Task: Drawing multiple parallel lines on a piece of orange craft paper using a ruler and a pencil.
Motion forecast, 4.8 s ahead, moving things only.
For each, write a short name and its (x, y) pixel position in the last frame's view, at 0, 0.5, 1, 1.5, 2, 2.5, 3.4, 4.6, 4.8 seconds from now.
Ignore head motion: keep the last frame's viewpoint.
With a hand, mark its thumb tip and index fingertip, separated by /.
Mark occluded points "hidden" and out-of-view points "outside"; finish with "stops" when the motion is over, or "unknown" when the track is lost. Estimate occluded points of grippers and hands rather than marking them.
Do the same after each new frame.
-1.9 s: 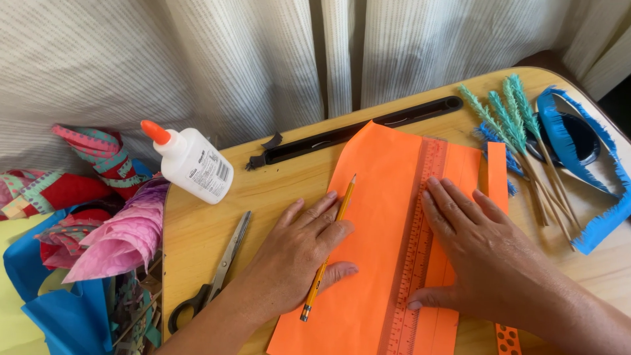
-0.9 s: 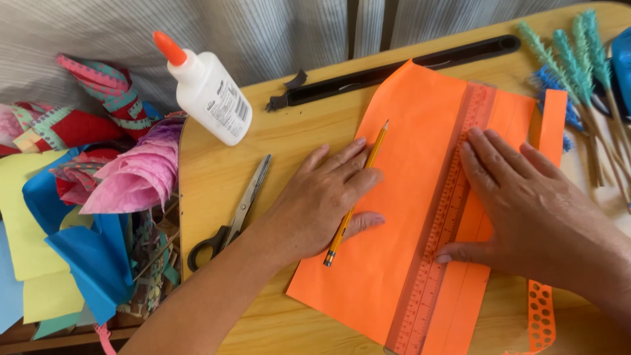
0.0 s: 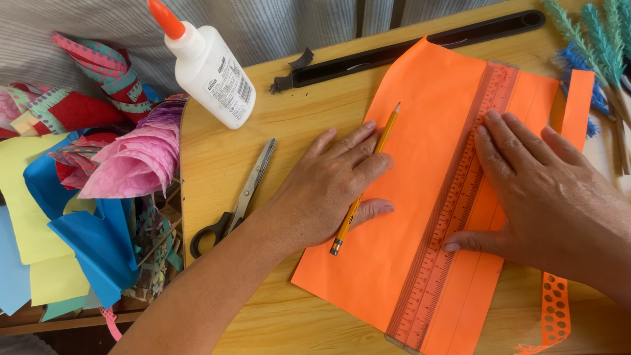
yellow pencil: (367, 178) (366, 179) (366, 181) (366, 182) (365, 181) (366, 181) (365, 179) (411, 152) (451, 91)
left hand: (390, 210)/(379, 171) (391, 210)/(381, 171) (390, 211)/(379, 174) (390, 210)/(380, 172) (390, 210)/(380, 172) (390, 210)/(381, 171) (391, 209)/(379, 172) (440, 171)/(437, 134) (496, 68)/(498, 67)
right hand: (448, 245)/(481, 125) (448, 246)/(481, 125) (441, 247)/(479, 125) (440, 246)/(479, 127) (441, 247)/(479, 126) (443, 246)/(479, 125) (446, 244)/(476, 128) (434, 246)/(477, 126) (431, 248)/(478, 127)

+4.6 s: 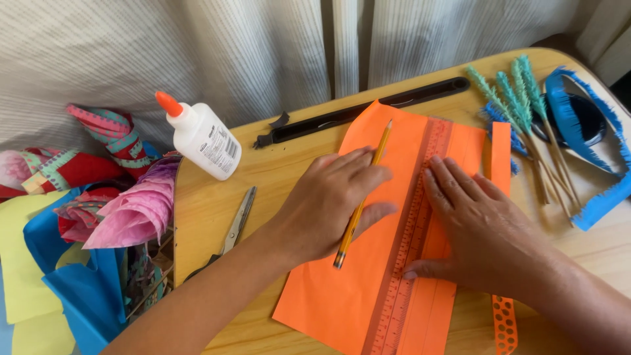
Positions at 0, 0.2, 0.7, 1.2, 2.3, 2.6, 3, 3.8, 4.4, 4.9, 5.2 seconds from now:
yellow pencil: (365, 193) (387, 146) (393, 145) (398, 150) outside outside outside (328, 255) stops
left hand: (388, 208)/(383, 178) (410, 131)/(421, 128) (410, 133)/(416, 126) (413, 140)/(419, 134) outside outside outside (349, 276)/(348, 235) stops

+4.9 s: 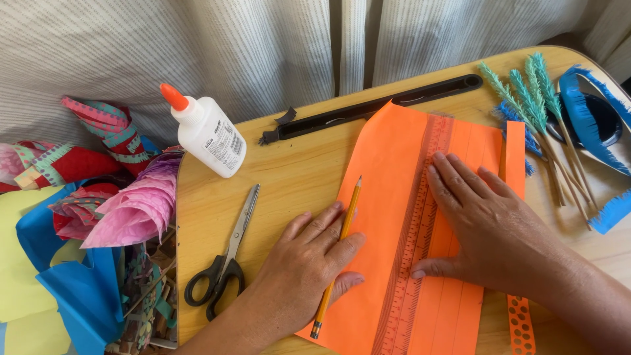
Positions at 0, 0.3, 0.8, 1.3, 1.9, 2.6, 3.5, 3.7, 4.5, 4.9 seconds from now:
yellow pencil: (338, 257) (338, 255) (339, 250) (339, 251) (360, 236) (389, 143) (402, 149) (404, 149) (380, 263) outside
left hand: (362, 277)/(359, 238) (360, 275)/(357, 238) (360, 274)/(354, 238) (359, 274)/(353, 240) (396, 244)/(395, 195) (409, 129)/(413, 127) (421, 138)/(424, 131) (423, 138)/(424, 132) (405, 245)/(398, 250) outside

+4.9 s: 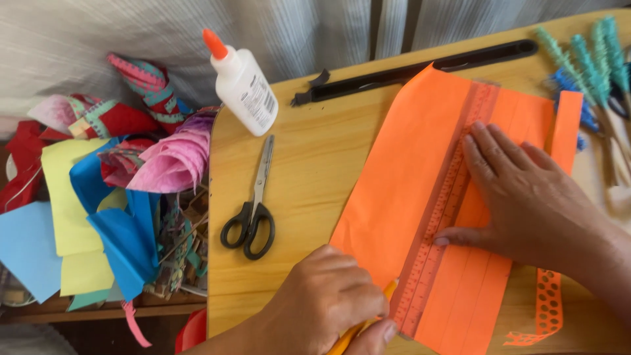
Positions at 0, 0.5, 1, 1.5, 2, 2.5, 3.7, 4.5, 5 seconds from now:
yellow pencil: (361, 320) (244, 330) (366, 203) (377, 216) (378, 216) (379, 215) stops
orange craft paper sheet: (436, 203) (436, 203) (436, 205) (452, 206) stops
left hand: (390, 319)/(373, 323) (320, 290)/(323, 306) (374, 218)/(392, 187) (394, 229)/(403, 193) stops

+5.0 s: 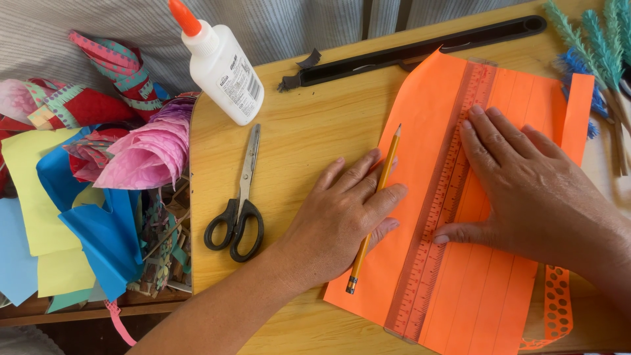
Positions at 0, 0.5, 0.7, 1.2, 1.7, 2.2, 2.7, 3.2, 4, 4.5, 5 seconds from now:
yellow pencil: (376, 209) (375, 211) (376, 212) (375, 213) (376, 212) (413, 172) (447, 103) (455, 100) (388, 316) outside (354, 248)
left hand: (393, 223)/(397, 190) (403, 234)/(400, 188) (405, 237)/(402, 186) (404, 238)/(402, 188) (405, 238)/(402, 187) (450, 155)/(458, 120) (468, 91)/(467, 86) (474, 89)/(472, 92) (402, 315)/(396, 306) outside (391, 257)/(385, 240)
right hand: (439, 239)/(465, 121) (432, 239)/(464, 119) (430, 241)/(465, 120) (428, 239)/(464, 121) (428, 239)/(465, 119) (424, 238)/(465, 121) (412, 238)/(466, 123) (411, 237)/(464, 122) (427, 238)/(462, 121) (434, 236)/(465, 120) (433, 239)/(465, 122)

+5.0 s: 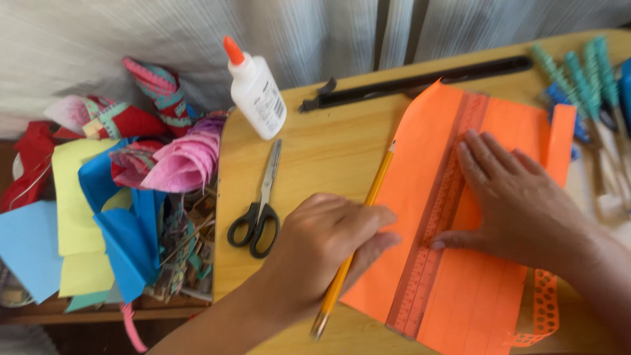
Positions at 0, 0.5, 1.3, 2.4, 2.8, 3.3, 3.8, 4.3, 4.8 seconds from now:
yellow pencil: (359, 233) (395, 209) (396, 207) (398, 207) (397, 206) (399, 203) (398, 201) (397, 200) (449, 143)
orange craft paper sheet: (448, 213) (467, 216) stops
left hand: (390, 242)/(385, 226) (405, 229)/(410, 199) (410, 225)/(418, 194) (411, 224)/(418, 194) (412, 224)/(417, 194) (411, 223)/(416, 193) (411, 222)/(417, 193) (412, 218)/(418, 188) (474, 148)/(471, 126)

